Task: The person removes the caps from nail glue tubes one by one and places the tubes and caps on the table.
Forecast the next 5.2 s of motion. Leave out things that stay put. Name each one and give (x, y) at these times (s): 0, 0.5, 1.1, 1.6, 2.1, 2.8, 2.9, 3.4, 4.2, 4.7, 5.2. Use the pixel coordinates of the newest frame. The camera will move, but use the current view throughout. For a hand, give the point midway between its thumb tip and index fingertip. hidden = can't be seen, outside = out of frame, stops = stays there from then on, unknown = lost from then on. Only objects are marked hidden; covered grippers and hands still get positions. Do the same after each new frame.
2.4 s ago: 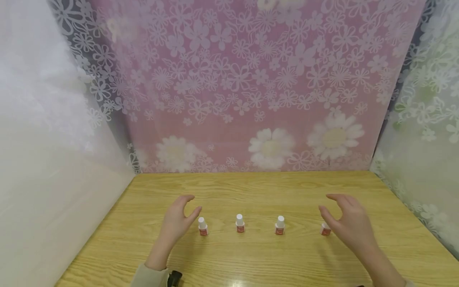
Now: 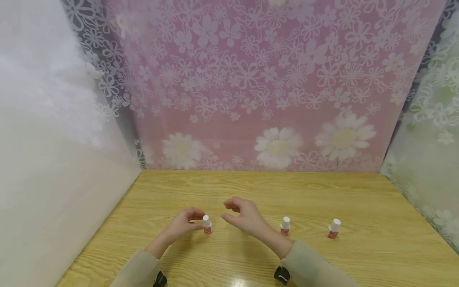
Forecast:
left hand: (210, 218) (213, 224) (215, 227) (215, 229) stops
right hand: (227, 209) (216, 211) (209, 214) (210, 217) (210, 222) stops

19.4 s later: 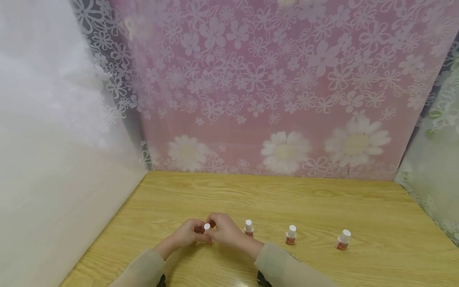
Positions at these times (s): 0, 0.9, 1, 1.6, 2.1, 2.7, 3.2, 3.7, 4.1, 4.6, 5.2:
white nail glue cap with brush: (207, 226) (207, 223) (207, 223) (206, 220) (206, 221) (206, 220) (211, 212) (213, 210) (215, 207) stops
right hand: (210, 230) (209, 224) (209, 223) (208, 220) (208, 221) (209, 220) (213, 211) (215, 207) (217, 204) (221, 202) (221, 206)

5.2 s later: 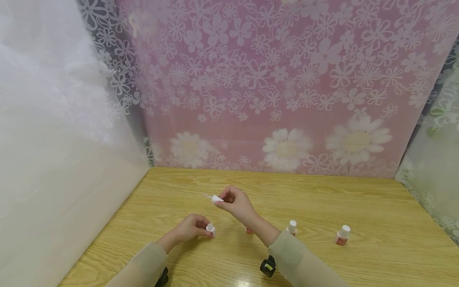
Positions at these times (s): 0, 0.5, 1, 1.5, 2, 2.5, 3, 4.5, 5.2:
white nail glue cap with brush: (217, 199) (218, 199) (217, 198) (213, 207) (211, 217) (217, 224) (217, 228) stops
left hand: (218, 230) (218, 230) (217, 231) (215, 230) (214, 229) (214, 229) (213, 228) (212, 229) (206, 211)
right hand: (223, 201) (224, 203) (222, 198) (216, 208) (215, 218) (221, 226) (221, 230) (219, 229) (218, 215)

